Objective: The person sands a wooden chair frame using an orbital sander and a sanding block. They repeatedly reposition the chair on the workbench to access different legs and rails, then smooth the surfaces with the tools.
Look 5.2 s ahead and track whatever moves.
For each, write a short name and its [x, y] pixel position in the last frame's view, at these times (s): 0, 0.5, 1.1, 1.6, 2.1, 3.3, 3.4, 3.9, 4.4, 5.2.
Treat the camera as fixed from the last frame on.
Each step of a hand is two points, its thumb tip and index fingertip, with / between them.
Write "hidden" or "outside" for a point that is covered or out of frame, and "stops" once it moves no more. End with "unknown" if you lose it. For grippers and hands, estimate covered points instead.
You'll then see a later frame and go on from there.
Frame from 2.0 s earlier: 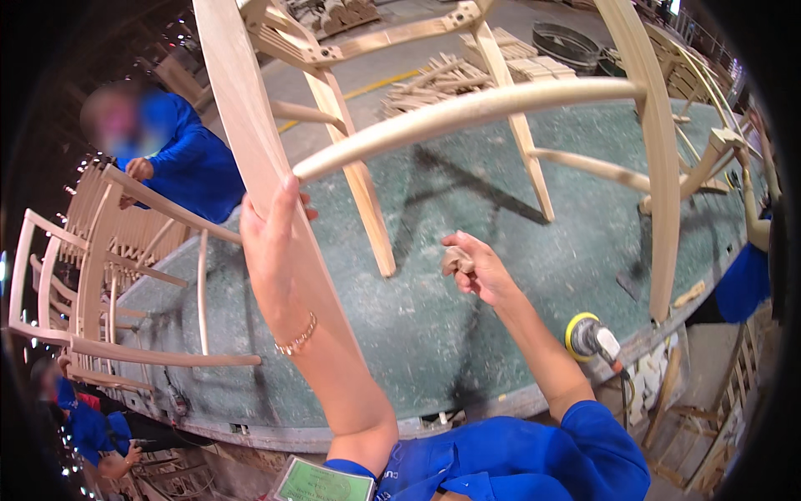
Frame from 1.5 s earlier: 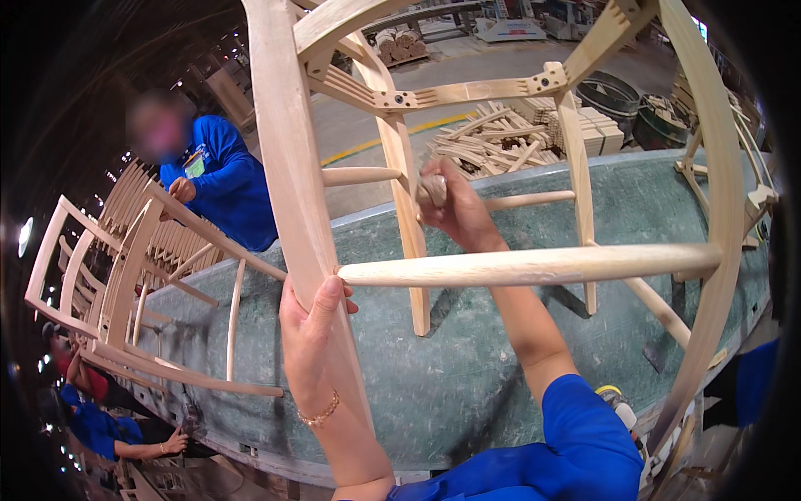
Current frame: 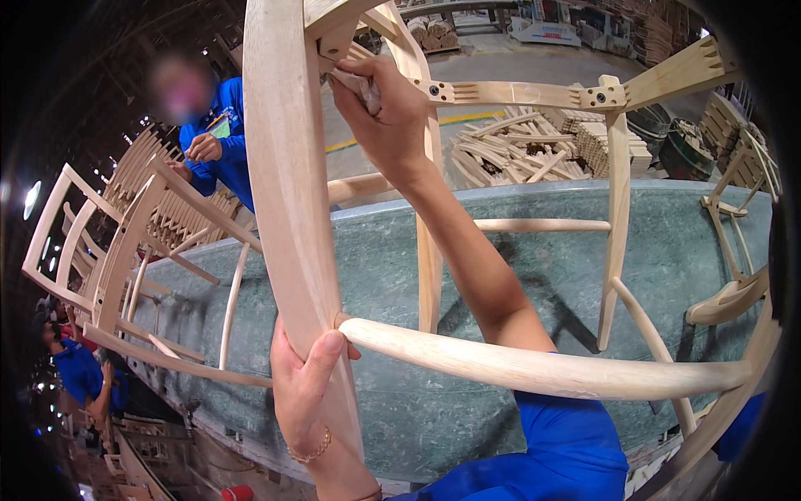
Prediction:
wooden chair frame: [501, 188] [498, 190] [490, 191] [486, 196] [490, 196] [512, 188] [521, 190] [576, 269] [642, 271] [631, 254]
small beige sanding block: [360, 90] [354, 87] [352, 88] [345, 87] [357, 89] hidden hidden [506, 365] outside [639, 478]
left hand: [335, 331]/[324, 304] [333, 336]/[320, 307] [332, 336]/[320, 307] [332, 340]/[319, 308] [332, 342]/[319, 308] [336, 310]/[332, 289] [337, 308]/[333, 288] [325, 303]/[331, 294] [379, 319]/[376, 296] [391, 274]/[383, 261]
right hand: [335, 80]/[344, 68] [332, 80]/[343, 69] [334, 86]/[342, 72] [333, 85]/[337, 70] [341, 87]/[348, 75] [405, 93]/[350, 63] [408, 94]/[359, 61] [493, 365]/[508, 330] [594, 499]/[607, 481] [549, 496]/[585, 480]

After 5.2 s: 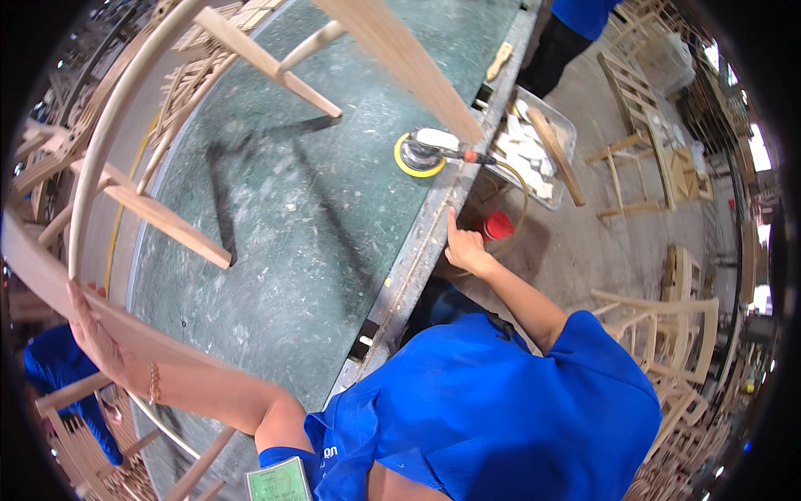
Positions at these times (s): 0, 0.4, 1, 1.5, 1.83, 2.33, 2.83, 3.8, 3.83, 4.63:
wooden chair frame: [169, 100] [173, 83] [154, 99] [122, 103] [107, 117] [104, 128] [98, 123] [95, 99] [93, 93] [68, 143]
orbital sander with yellow pad: [424, 150] [424, 150] [421, 155] [354, 187] [117, 153] [131, 158] [122, 192] [297, 247] [311, 249] [333, 264]
small beige sanding block: [479, 153] [479, 128] [471, 134] [464, 138] stops
left hand: [70, 283]/[83, 284] [73, 289]/[83, 290] [79, 305]/[89, 303] [75, 284]/[87, 283] [79, 291]/[92, 287] [79, 291]/[91, 286] [80, 293]/[91, 285] [76, 283]/[86, 279] [75, 281]/[85, 277] [113, 322]/[115, 312]
right hand: [448, 249]/[453, 207] [471, 130]/[479, 117] [424, 162]/[404, 128] [380, 195]/[345, 147] [209, 176]/[72, 182] [204, 182]/[95, 177] [205, 216]/[96, 227] [324, 249]/[276, 226] [335, 254]/[292, 231] [335, 267]/[304, 242]

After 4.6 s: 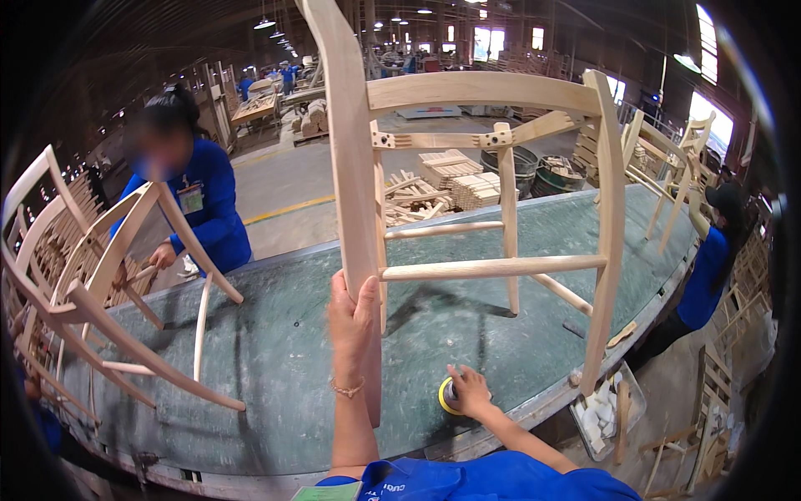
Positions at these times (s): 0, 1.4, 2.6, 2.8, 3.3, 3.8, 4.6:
wooden chair frame: [463, 188] [473, 226] [504, 201] [459, 177] [469, 156] [462, 160] [460, 181]
orbital sander with yellow pad: [456, 395] [474, 391] stops
left hand: [372, 276]/[362, 271] [384, 363]/[378, 347] [377, 339]/[369, 342] [341, 345]/[331, 345] [366, 326]/[358, 330] [346, 299]/[356, 315] [346, 341]/[366, 351]
right hand: [447, 399]/[447, 368] [362, 441]/[361, 421] [492, 454]/[495, 438] [520, 423]/[508, 414] [556, 343]/[539, 344] [564, 328]/[545, 331] [562, 351]/[543, 349]

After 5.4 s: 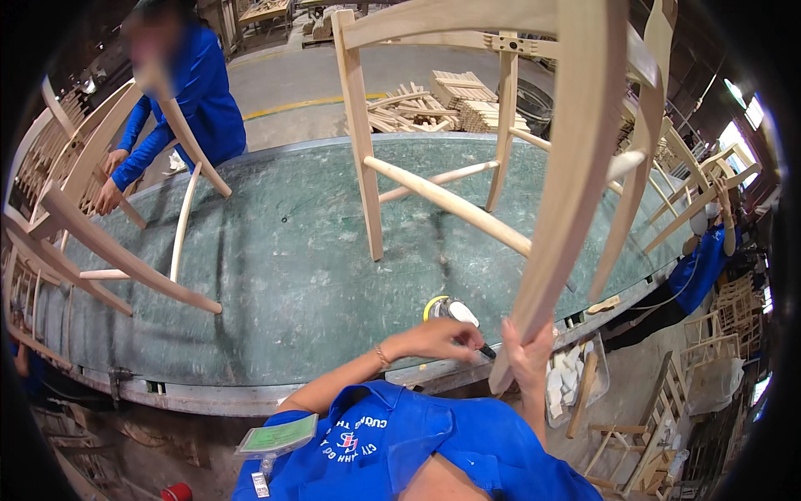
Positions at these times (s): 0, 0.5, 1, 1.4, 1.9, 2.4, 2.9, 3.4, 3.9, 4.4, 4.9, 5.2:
wooden chair frame: [513, 125] [552, 152] [587, 180] [526, 125] [522, 102] [519, 107] [518, 109] [517, 108] [516, 106] [517, 115] [503, 114] [500, 123]
orbital sander with yellow pad: [448, 314] [448, 314] [448, 314] [448, 314] [448, 314] [448, 314] [448, 314] [448, 314] [448, 314] [463, 310] [501, 267] [531, 245]
left hand: [475, 357]/[476, 341] [397, 164]/[392, 150] [344, 213]/[336, 208] [366, 191]/[344, 175] [419, 116]/[402, 124] [442, 65]/[421, 74] [439, 62]/[415, 74] [420, 62]/[410, 89] [409, 65]/[403, 88] [381, 86]/[379, 108] [343, 125]/[358, 139] [361, 74]/[366, 98]
right hand: [505, 322]/[530, 299] [545, 358]/[551, 349] [558, 364]/[550, 351] [583, 292]/[562, 279] [591, 226]/[588, 229] [581, 218]/[587, 223] [582, 219]/[587, 223] [579, 238]/[585, 239] [484, 320]/[495, 297] [472, 318]/[475, 287] [502, 271]/[506, 245] [544, 243]/[553, 227]

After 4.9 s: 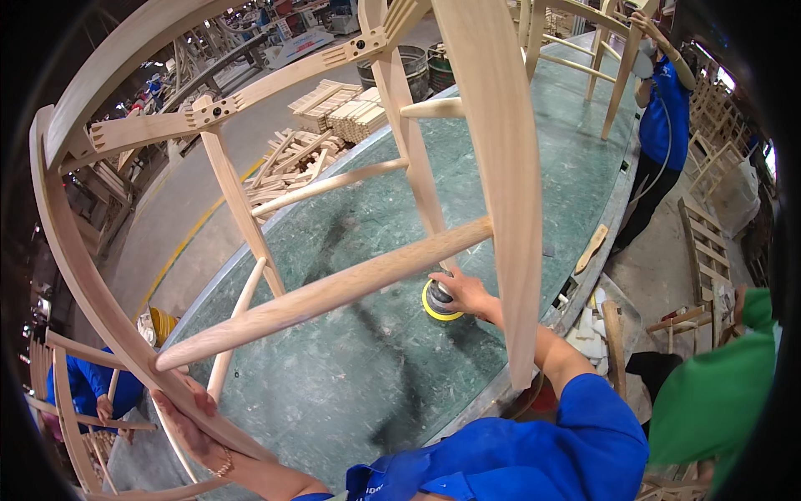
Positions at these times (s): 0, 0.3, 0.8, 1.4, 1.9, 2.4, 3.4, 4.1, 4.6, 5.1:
wooden chair frame: [294, 169] [310, 173] [344, 177] [347, 176] [332, 170] [329, 174] [340, 171] [313, 131] [288, 155] [288, 225]
orbital sander with yellow pad: [444, 297] [455, 268] [447, 110] [451, 135] [388, 125] [385, 127] [443, 131] [433, 321] [444, 344] [444, 344]
left hand: [147, 386]/[172, 370] [123, 312]/[149, 320] [118, 318]/[140, 307] [123, 317]/[144, 304] [119, 313]/[144, 304] [118, 316]/[142, 308] [139, 279]/[124, 252] [132, 233]/[157, 244] [134, 292]/[163, 296] [198, 441]/[208, 416]
right hand: [446, 306]/[433, 274] [466, 264]/[470, 228] [448, 110]/[463, 80] [454, 142]/[457, 112] [386, 145]/[381, 105] [388, 144]/[379, 106] [445, 137]/[455, 109] [437, 331]/[431, 294] [506, 353]/[507, 306] [540, 322]/[571, 289]

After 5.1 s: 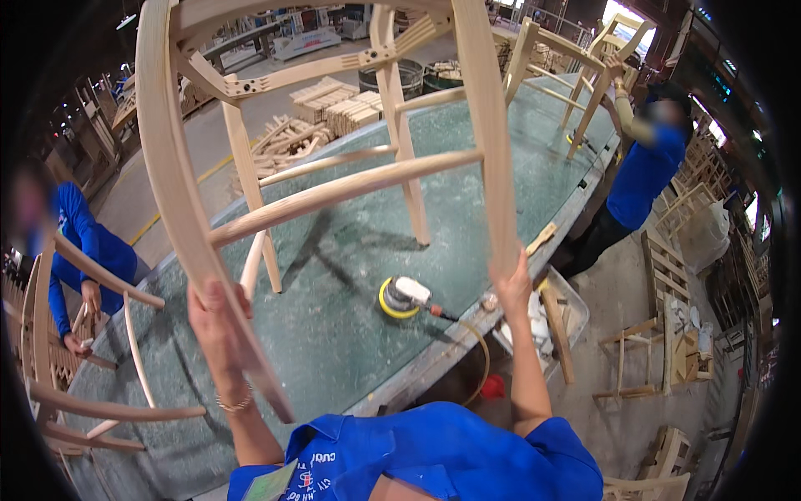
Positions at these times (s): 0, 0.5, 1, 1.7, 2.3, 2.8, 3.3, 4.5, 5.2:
wooden chair frame: [332, 138] [346, 180] [459, 182] [448, 121] [371, 123] [329, 160] [325, 154] [326, 150] [329, 149]
orbital sander with yellow pad: [403, 296] [403, 296] [403, 296] [403, 296] [403, 296] [403, 296] [411, 285] [388, 113] [395, 162]
left hand: [210, 280]/[218, 273] [327, 409]/[312, 372] [266, 256]/[252, 233] [233, 295]/[233, 277] [163, 255]/[181, 252] [144, 174]/[173, 175] [148, 153]/[174, 156] [141, 183]/[166, 186] [140, 166]/[163, 163]
right hand: [491, 265]/[517, 243] [353, 450]/[338, 417] [497, 417]/[504, 400] [502, 375]/[505, 359] [488, 307]/[479, 294] [480, 310]/[469, 292] [409, 287]/[408, 259] [379, 121]/[376, 102] [391, 178]/[383, 155]

